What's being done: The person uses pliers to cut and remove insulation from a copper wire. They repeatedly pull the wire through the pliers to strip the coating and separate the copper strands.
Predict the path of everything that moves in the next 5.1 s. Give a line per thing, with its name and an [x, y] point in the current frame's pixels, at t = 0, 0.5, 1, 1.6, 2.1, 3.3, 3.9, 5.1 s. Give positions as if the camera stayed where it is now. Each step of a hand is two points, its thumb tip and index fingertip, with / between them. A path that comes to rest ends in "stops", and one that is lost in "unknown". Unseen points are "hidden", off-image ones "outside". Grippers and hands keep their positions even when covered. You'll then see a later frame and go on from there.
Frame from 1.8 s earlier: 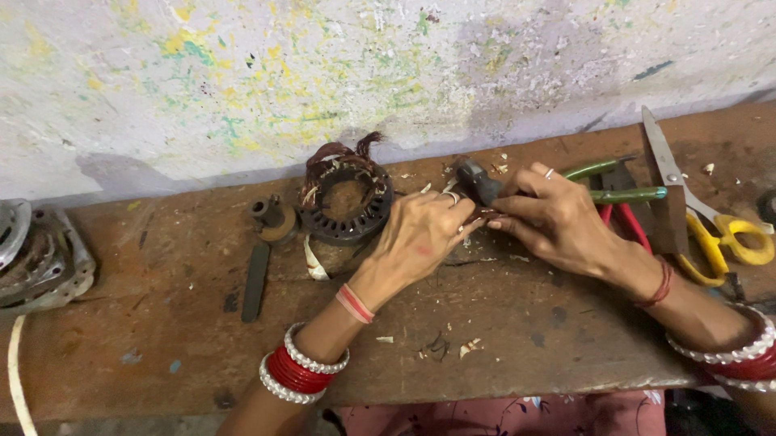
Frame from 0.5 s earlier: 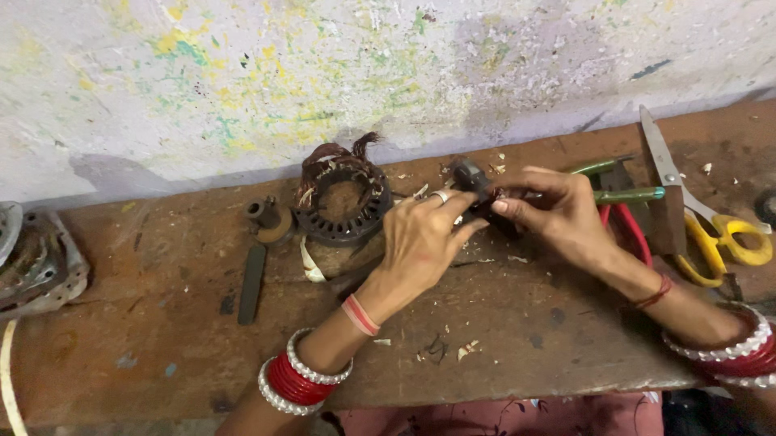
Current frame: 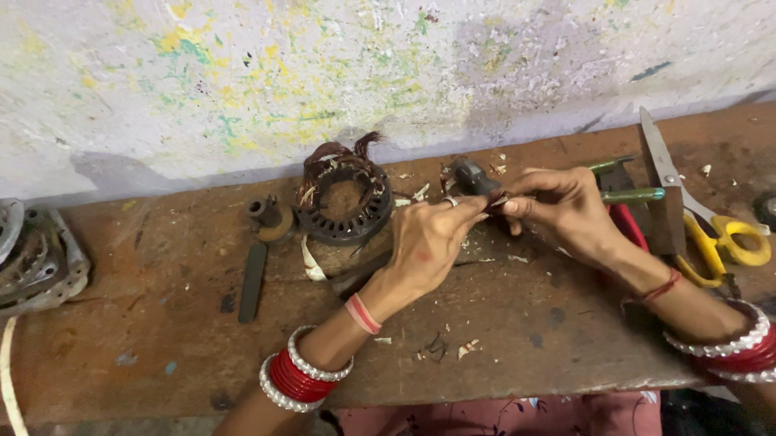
green-handled pliers: [603, 184] [603, 184] [603, 184] [603, 184] [603, 184] [603, 184] [565, 186] [550, 167]
small bundle of copper wire: [493, 203] [479, 190] [464, 187] [507, 197] [490, 199] [467, 211] [466, 188] [473, 196]
left hand: [475, 215]/[482, 208] [474, 203]/[478, 190] [444, 177]/[463, 176] [467, 195]/[467, 182] [470, 201]/[475, 202] [471, 230]/[465, 199] [449, 199]/[445, 194] [451, 202]/[443, 194]
right hand: [509, 209]/[501, 201] [506, 205]/[500, 183] [497, 211]/[487, 190] [524, 183]/[502, 199] [508, 203]/[507, 181] [517, 211]/[501, 190] [574, 215]/[573, 170] [556, 177]/[565, 153]

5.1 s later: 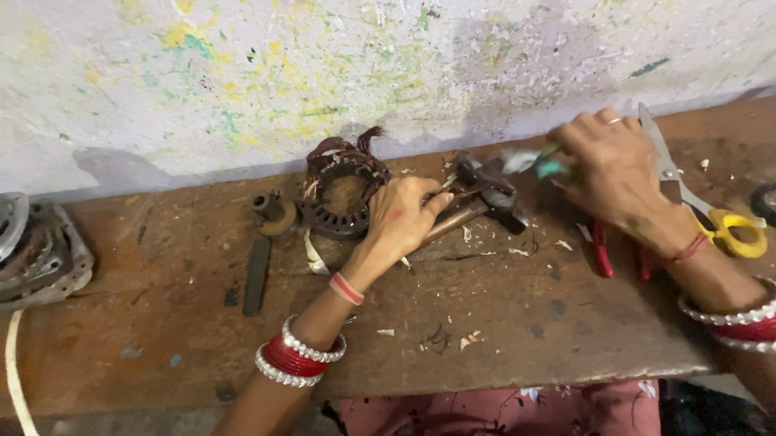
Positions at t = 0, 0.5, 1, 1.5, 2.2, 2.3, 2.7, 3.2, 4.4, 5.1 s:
green-handled pliers: [546, 161] [535, 175] [567, 146] [569, 139] [550, 163] [545, 165] [583, 139] [546, 160] [543, 153] [564, 134]
right hand: [552, 171]/[560, 148] [560, 158]/[548, 147] [562, 134]/[560, 132] [575, 133]/[576, 125] [567, 159]/[561, 135] [562, 147]/[559, 141] [566, 139]/[573, 124] [560, 149]/[562, 135] [543, 162]/[560, 137] [556, 143]/[549, 135]

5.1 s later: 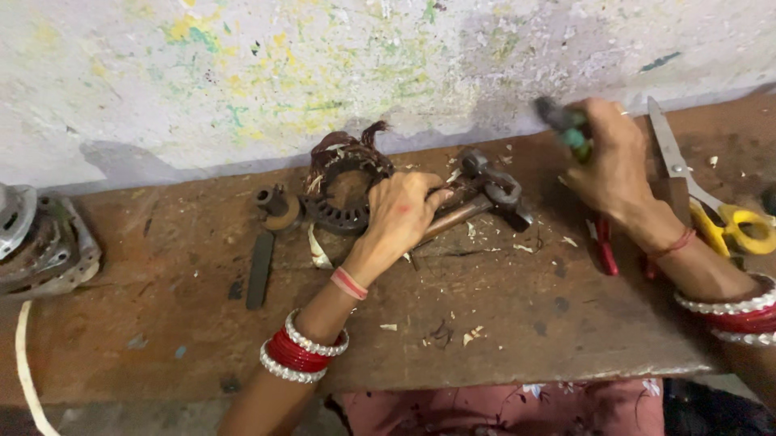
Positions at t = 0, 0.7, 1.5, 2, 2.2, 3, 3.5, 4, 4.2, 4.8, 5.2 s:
green-handled pliers: [572, 128] [536, 164] [555, 145] [592, 130] [553, 158] [549, 175] [574, 152] [551, 170] [547, 169] [543, 169] [550, 155]
right hand: [563, 137]/[557, 129] [563, 151]/[555, 138] [563, 152]/[560, 130] [574, 123]/[590, 108] [561, 161]/[564, 138] [571, 144]/[565, 142] [570, 133]/[582, 126] [562, 150]/[564, 143] [577, 146]/[566, 139] [569, 150]/[563, 140] [550, 148]/[567, 130]

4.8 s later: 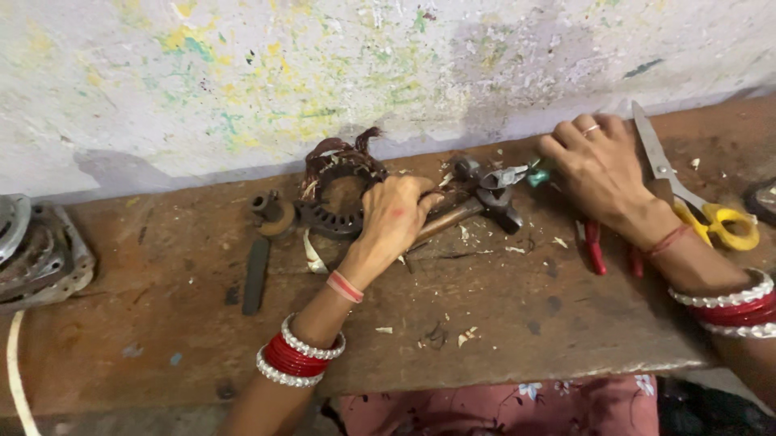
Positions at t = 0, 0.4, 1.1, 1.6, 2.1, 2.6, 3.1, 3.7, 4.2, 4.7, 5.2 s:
green-handled pliers: [535, 172] [541, 158] [553, 139] [526, 152] [515, 169] [553, 141] [533, 151] [531, 159] [522, 176] [559, 149] [548, 159]
right hand: [559, 153]/[553, 144] [541, 152]/[556, 133] [563, 142]/[565, 130] [535, 162]/[541, 133] [557, 145]/[534, 135] [561, 134]/[562, 127] [545, 156]/[550, 133] [548, 157]/[547, 140] [555, 162]/[537, 148] [562, 142]/[566, 130] [547, 152]/[554, 134]

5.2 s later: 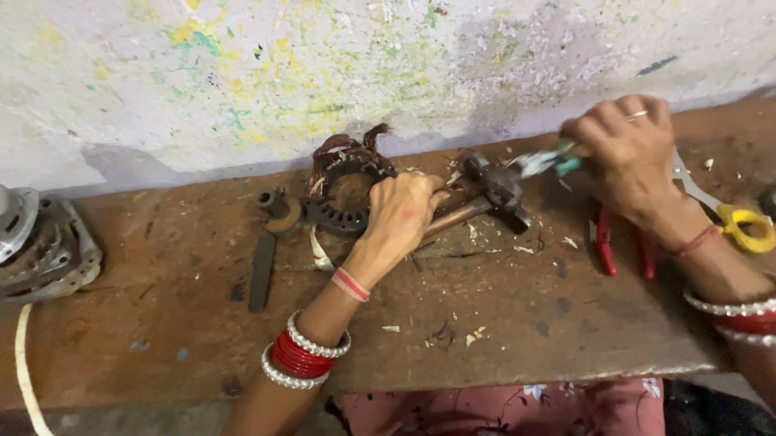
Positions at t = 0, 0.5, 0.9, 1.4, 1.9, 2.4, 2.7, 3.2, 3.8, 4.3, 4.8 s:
green-handled pliers: [563, 157] [539, 184] [561, 157] [570, 152] [589, 176] stops
small bundle of copper wire: [467, 187] [465, 187] [465, 183] [473, 176] [487, 184] [506, 202] [491, 204] [488, 185] [471, 171] [469, 191] [484, 172]
left hand: [441, 193]/[439, 188] [438, 193]/[436, 188] [437, 192]/[441, 182] [442, 187]/[440, 195] [451, 189]/[448, 211] [456, 182]/[435, 206] [480, 227]/[477, 212] [481, 194]/[489, 182] [472, 184]/[479, 182] [468, 200]/[464, 184] [465, 182]/[468, 170]
right hand: [557, 150]/[564, 131] [570, 158]/[550, 150] [568, 166]/[567, 133] [586, 176]/[582, 139] [562, 177]/[545, 132] [521, 190]/[516, 187] [506, 201]/[502, 188] [500, 170]/[493, 166] [518, 155]/[500, 148] [480, 194]/[488, 163] [506, 163]/[496, 138]

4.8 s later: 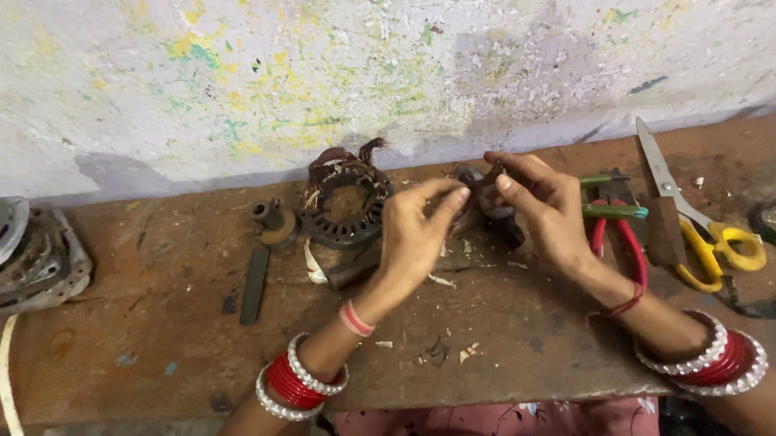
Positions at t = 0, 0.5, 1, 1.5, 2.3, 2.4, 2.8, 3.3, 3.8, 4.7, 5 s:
small bundle of copper wire: [479, 189] [478, 200] [466, 218] [469, 216] [463, 217] [462, 218] [466, 226] [469, 206] [468, 220] [467, 209] [467, 218]
right hand: [500, 181]/[491, 156] [493, 193]/[489, 175] [480, 204]/[479, 187] [485, 199]/[478, 197] [487, 202]/[478, 186] [477, 208]/[469, 196] [506, 177]/[497, 183] [475, 208]/[471, 189] [498, 184]/[488, 193] [486, 197]/[482, 190] [488, 193]/[483, 190]

